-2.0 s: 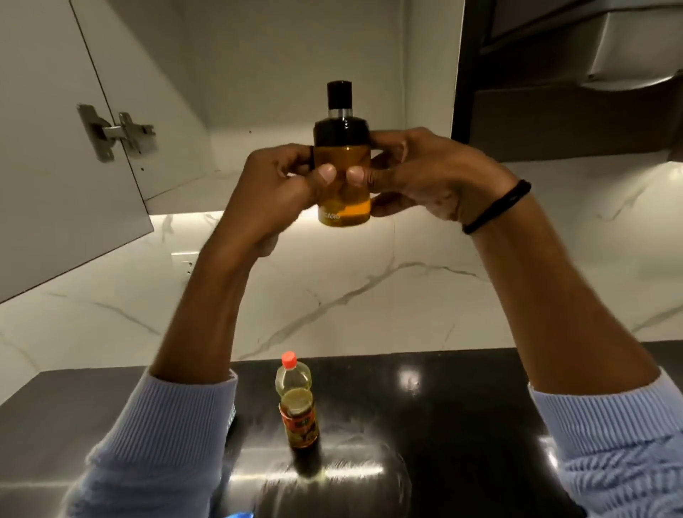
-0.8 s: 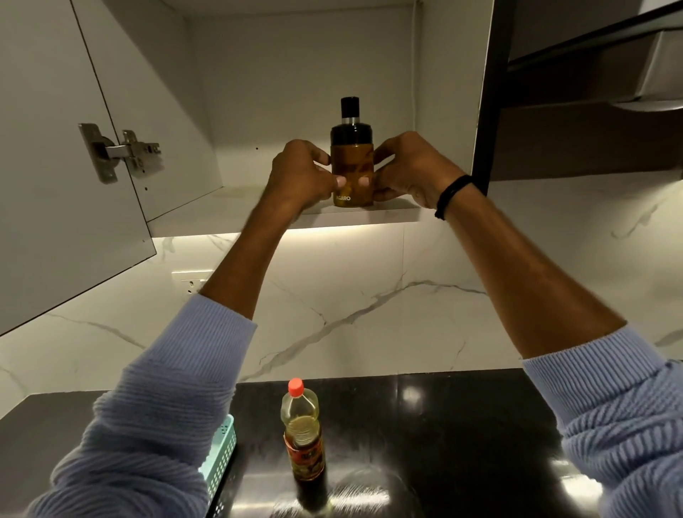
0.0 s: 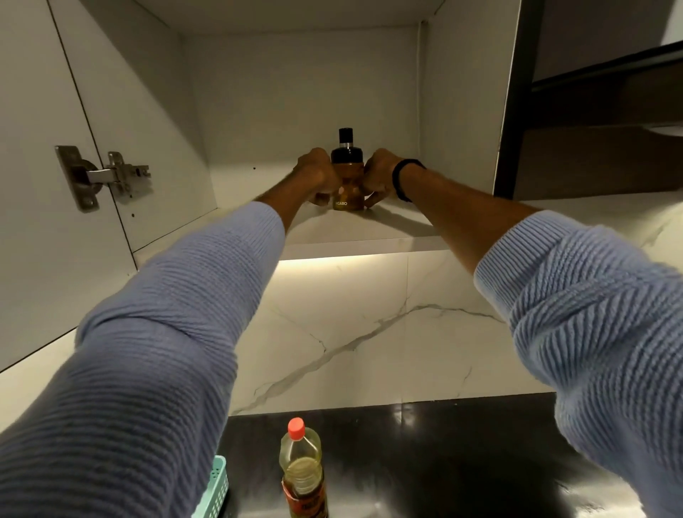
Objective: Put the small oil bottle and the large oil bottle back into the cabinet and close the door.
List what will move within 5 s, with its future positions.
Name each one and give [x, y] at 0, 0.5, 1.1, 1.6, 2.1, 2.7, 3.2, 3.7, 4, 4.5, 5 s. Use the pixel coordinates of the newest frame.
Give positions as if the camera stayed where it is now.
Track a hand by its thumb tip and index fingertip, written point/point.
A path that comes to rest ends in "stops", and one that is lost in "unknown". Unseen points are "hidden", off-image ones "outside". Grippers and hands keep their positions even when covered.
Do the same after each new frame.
large oil bottle with red cap: [302, 474] [302, 474] [302, 474] [302, 474] [302, 474] [302, 474] [304, 473] [299, 470] [285, 409] [264, 185] [258, 110]
left hand: [343, 191]/[333, 177] [341, 191]/[332, 183] [340, 183]/[325, 180] [330, 181]/[307, 170] [290, 327]/[270, 308] [289, 501]/[270, 466] [294, 483]/[290, 452] [297, 471]/[289, 438] [273, 405]/[263, 357] [242, 122]/[242, 129] [245, 50]/[246, 78]
right hand: [356, 192]/[357, 183] [352, 189]/[358, 180] [355, 190]/[363, 177] [352, 202]/[357, 193] [345, 319]/[345, 298] [314, 492]/[327, 450] [308, 484]/[310, 442] [293, 473]/[299, 434] [282, 399]/[290, 347] [267, 129]/[282, 122] [252, 59]/[268, 60]

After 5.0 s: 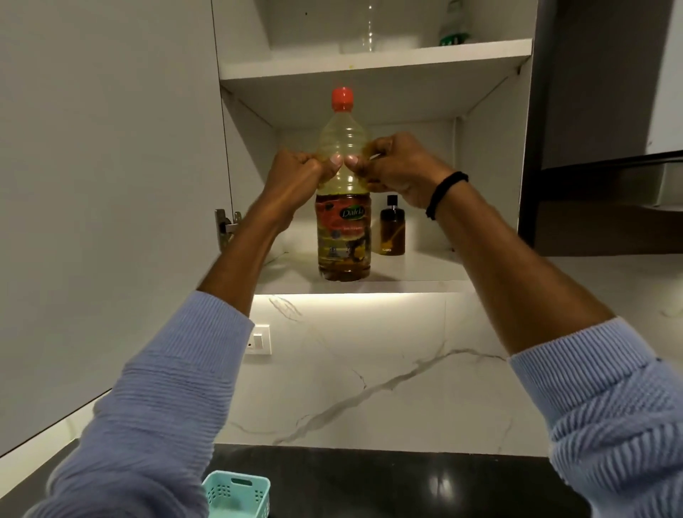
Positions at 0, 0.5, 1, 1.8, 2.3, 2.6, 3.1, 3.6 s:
cabinet door, brown outside and white inside: [107, 187] [107, 187] [107, 187] [107, 187] [107, 187] [107, 187] [107, 187] outside
left hand: [341, 156]/[338, 171] [335, 200]/[306, 176] [337, 243]/[320, 221] [345, 225]/[326, 209] [311, 275]/[284, 253] [223, 321]/[165, 288] unknown
right hand: [345, 162]/[351, 159] [342, 209]/[369, 181] [344, 243]/[355, 232] [353, 231]/[356, 235] [313, 268]/[325, 244] [247, 302]/[265, 264] unknown

